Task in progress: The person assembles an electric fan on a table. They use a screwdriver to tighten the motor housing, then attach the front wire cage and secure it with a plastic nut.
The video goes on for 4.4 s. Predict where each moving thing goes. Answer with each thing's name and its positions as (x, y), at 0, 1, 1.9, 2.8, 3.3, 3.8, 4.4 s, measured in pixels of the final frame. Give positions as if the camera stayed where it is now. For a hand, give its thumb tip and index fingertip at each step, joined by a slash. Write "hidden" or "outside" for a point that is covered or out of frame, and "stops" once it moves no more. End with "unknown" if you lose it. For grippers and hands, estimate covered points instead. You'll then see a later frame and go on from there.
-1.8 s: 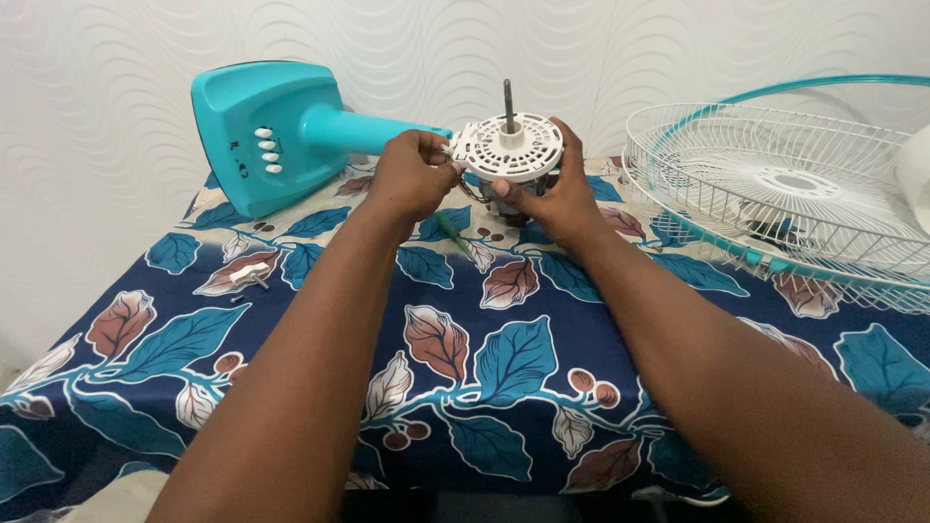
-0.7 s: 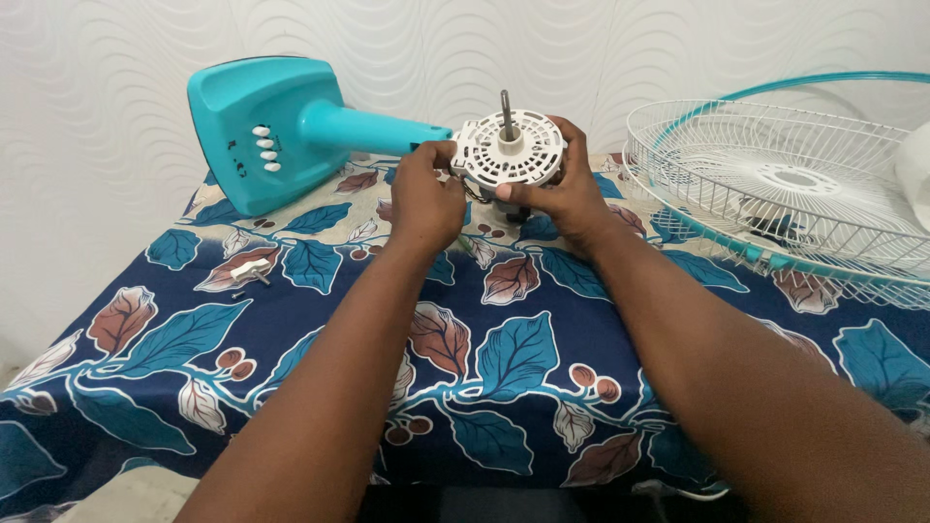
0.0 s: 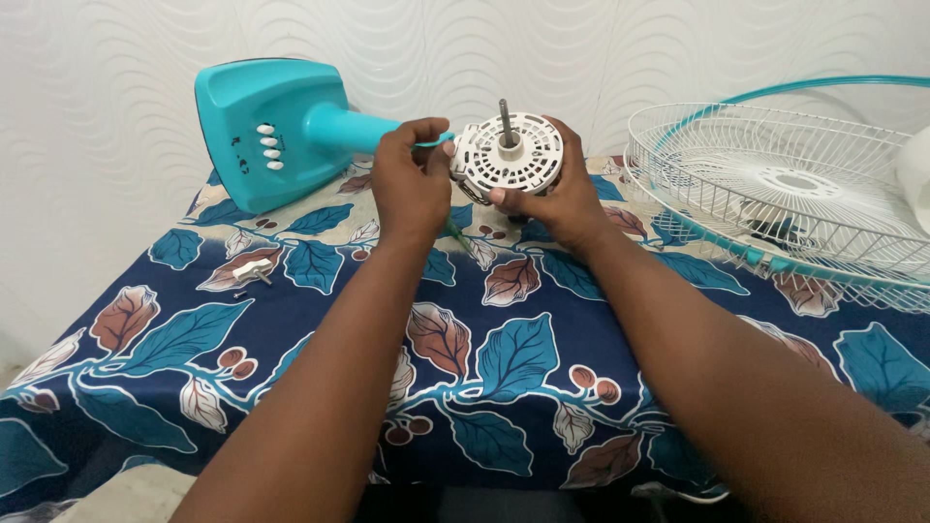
green screwdriver: (458, 237) (458, 237) (458, 237) (462, 244) (429, 218) (450, 83) (464, 93)
left hand: (449, 145)/(440, 124) (480, 154)/(486, 139) (477, 149)/(483, 132) (463, 226)/(413, 217) (424, 167)/(392, 190) (462, 77)/(445, 68) (476, 86)/(457, 78)

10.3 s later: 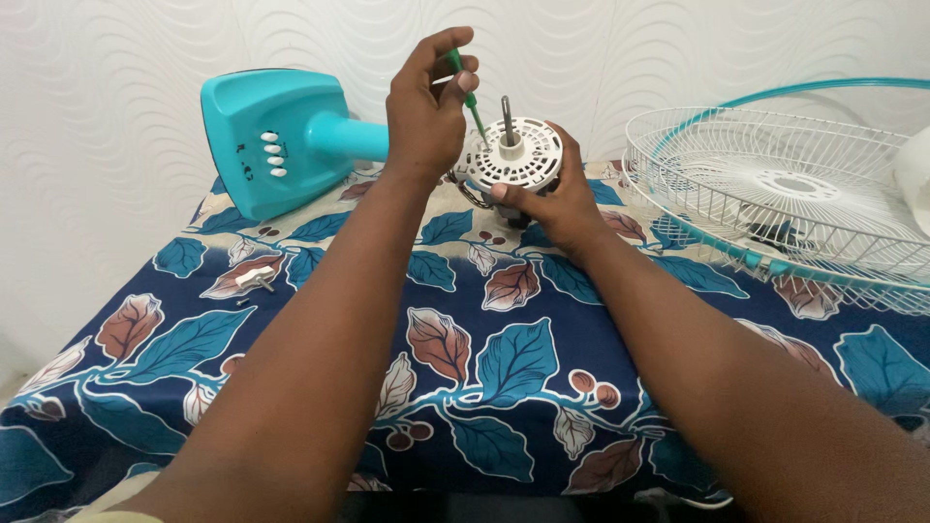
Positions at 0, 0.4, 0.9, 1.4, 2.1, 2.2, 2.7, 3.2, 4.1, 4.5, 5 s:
green screwdriver: (469, 96) (431, 117) hidden hidden (473, 161) (479, 162) (481, 158) (476, 157) (474, 154) stops
left hand: (469, 75)/(466, 33) (426, 98)/(413, 68) (273, 269)/(254, 252) (249, 298)/(222, 284) (514, 163)/(497, 166) (520, 161)/(502, 166) (522, 154)/(503, 167) (526, 160)/(500, 172) (512, 148)/(496, 166) (522, 157)/(500, 171) (497, 164)/(496, 166)

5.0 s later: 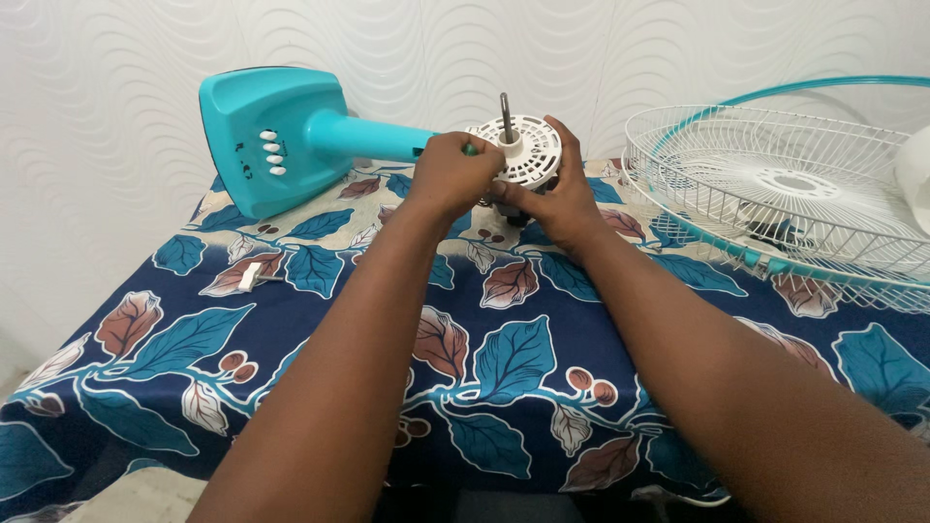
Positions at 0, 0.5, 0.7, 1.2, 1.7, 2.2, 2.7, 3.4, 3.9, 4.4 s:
green screwdriver: (469, 150) (469, 158) (469, 161) (479, 115) (482, 116) (481, 113) (484, 115) (491, 113) (490, 117) (493, 109)
left hand: (498, 162)/(496, 163) (481, 141)/(484, 152) (467, 110)/(470, 109) (483, 80)/(457, 78) (493, 81)/(466, 82) (496, 75)/(464, 84) (499, 76)/(463, 88) (498, 81)/(474, 65) (503, 84)/(489, 55) (499, 84)/(492, 52)

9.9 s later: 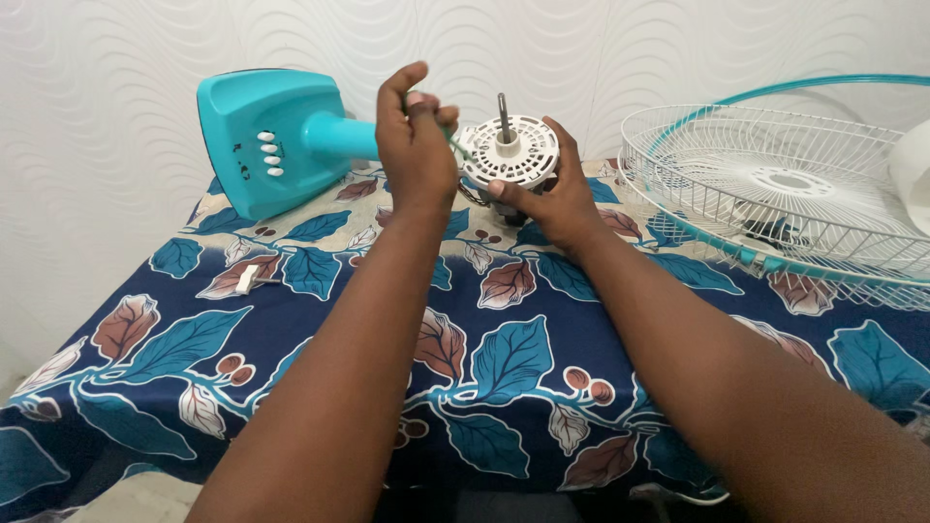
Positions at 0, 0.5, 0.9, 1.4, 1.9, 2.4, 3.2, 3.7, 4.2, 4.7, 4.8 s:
green screwdriver: (443, 134) (430, 192) (435, 247) (439, 240) (444, 234) (448, 227) stops
white plastic motor cover: (913, 177) (913, 177) (913, 177) (913, 177) (913, 177) (913, 177) hidden hidden hidden (551, 44) (548, 71)
left hand: (420, 97)/(427, 73) (454, 152)/(450, 175) (414, 162)/(428, 176) (423, 173)/(415, 177) (439, 127)/(403, 168) (438, 148)/(441, 168) (434, 145)/(435, 166) (435, 146)/(438, 168) (439, 143)/(444, 163) (441, 143)/(454, 166) (443, 143)/(458, 165)
right hand: (494, 189)/(547, 121) (493, 187)/(531, 134) (489, 197)/(531, 133) (486, 228)/(528, 142) (498, 226)/(525, 158) (575, 129)/(580, 135) (882, 99)/(909, 86) (892, 91)/(907, 110) (882, 92)/outside (613, 65)/(624, 81) (578, 109)/(592, 119)

